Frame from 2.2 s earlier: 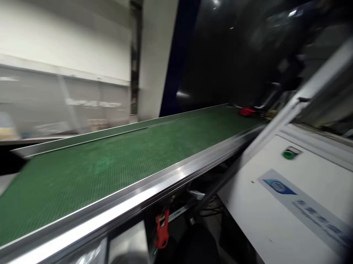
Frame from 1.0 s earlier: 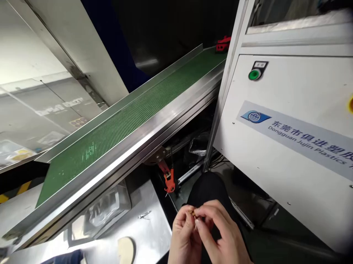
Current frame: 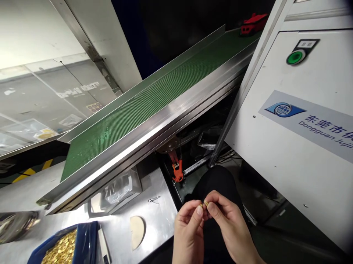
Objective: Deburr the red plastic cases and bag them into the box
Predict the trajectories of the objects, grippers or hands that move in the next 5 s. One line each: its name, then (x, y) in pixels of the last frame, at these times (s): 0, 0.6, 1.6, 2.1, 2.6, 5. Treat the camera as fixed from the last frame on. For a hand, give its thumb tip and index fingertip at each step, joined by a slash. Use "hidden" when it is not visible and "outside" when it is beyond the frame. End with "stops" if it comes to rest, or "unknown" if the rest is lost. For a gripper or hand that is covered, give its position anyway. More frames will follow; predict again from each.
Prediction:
small brass inserts: (204, 205) (203, 204) (198, 214) (194, 221) (192, 230) hidden
left hand: (201, 207)/(199, 204) (198, 210)/(198, 207) (198, 218)/(198, 214) (195, 224)/(193, 218) (196, 234)/(188, 218) unknown
right hand: (207, 205)/(205, 211) (206, 205)/(203, 210) (199, 214)/(194, 219) (193, 221)/(193, 229) (190, 231)/(189, 236) unknown

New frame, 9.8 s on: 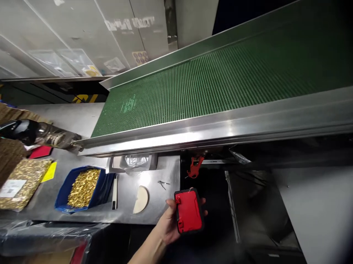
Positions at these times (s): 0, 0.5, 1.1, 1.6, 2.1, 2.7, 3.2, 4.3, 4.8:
red and black plastic case: (189, 211) (190, 171) hidden hidden outside outside hidden hidden hidden
left hand: (169, 202)/(194, 194) (171, 190)/(197, 190) outside/(203, 236) (154, 258)/(190, 243) (151, 253)/(193, 256) (170, 263)/(196, 258) outside outside outside

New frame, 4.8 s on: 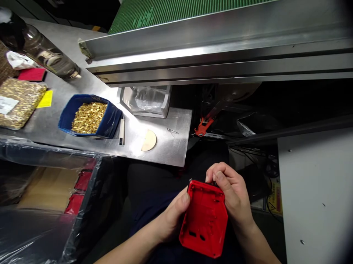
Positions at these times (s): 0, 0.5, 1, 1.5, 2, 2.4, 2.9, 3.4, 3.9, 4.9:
red and black plastic case: (204, 219) (202, 220) (201, 233) (196, 215) (198, 212) (200, 216) (180, 222) (183, 214) (188, 215) (189, 219)
small metal clippers: (173, 132) (173, 132) (173, 132) (173, 132) (173, 132) (173, 132) (171, 134) (187, 163) (186, 192) (185, 196)
left hand: (189, 192)/(218, 204) (188, 189)/(212, 192) (188, 203)/(208, 202) (183, 189)/(207, 191) (186, 185)/(207, 187) (188, 194)/(204, 188) (167, 225)/(184, 189) (171, 212)/(184, 185) (185, 212)/(191, 181) (180, 209)/(193, 185)
right hand: (215, 173)/(211, 184) (218, 173)/(212, 186) (223, 185)/(215, 198) (220, 177)/(211, 179) (217, 173)/(208, 177) (213, 178)/(208, 181) (171, 137)/(173, 132) (190, 165)/(190, 162) (191, 199)/(187, 193) (195, 202)/(187, 196)

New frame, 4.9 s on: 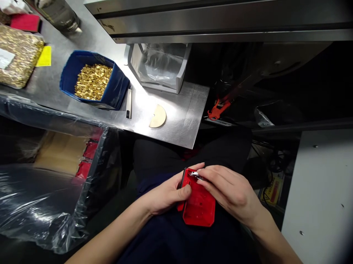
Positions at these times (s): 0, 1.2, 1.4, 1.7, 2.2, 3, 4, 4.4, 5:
red and black plastic case: (198, 198) (190, 193) (188, 186) (196, 183) (193, 186) (200, 183) (195, 176) (197, 178) (196, 183)
small metal clippers: (196, 175) (182, 126) stops
left hand: (191, 188)/(202, 166) (195, 192)/(194, 166) (195, 180)/(189, 161) (200, 174)/(195, 159) (186, 154)/(198, 163) (196, 163)/(207, 167) (191, 160)/(199, 156) (187, 154)/(197, 152) (187, 155)/(203, 160)
right hand: (205, 183)/(198, 176) (185, 132)/(189, 122) (207, 166)/(201, 166) (193, 206)/(196, 202) (192, 211)/(194, 207) (196, 189)/(194, 188) (198, 190)/(197, 192) (196, 181)/(191, 180) (198, 182)/(188, 173)

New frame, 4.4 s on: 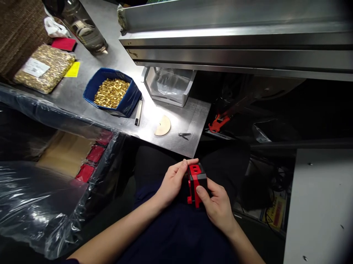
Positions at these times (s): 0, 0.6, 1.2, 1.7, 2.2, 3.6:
red and black plastic case: (197, 185) (196, 190) (198, 186) (200, 184) (199, 184) (201, 176)
left hand: (189, 161)/(198, 161) (189, 162)/(204, 168) (202, 182)/(202, 162) (207, 207)/(202, 161) (200, 174)/(202, 167) (182, 157)/(201, 152)
right hand: (197, 187)/(191, 187) (198, 188)/(189, 179) (201, 176)/(192, 176) (205, 174)/(194, 177) (205, 177)/(194, 178) unknown

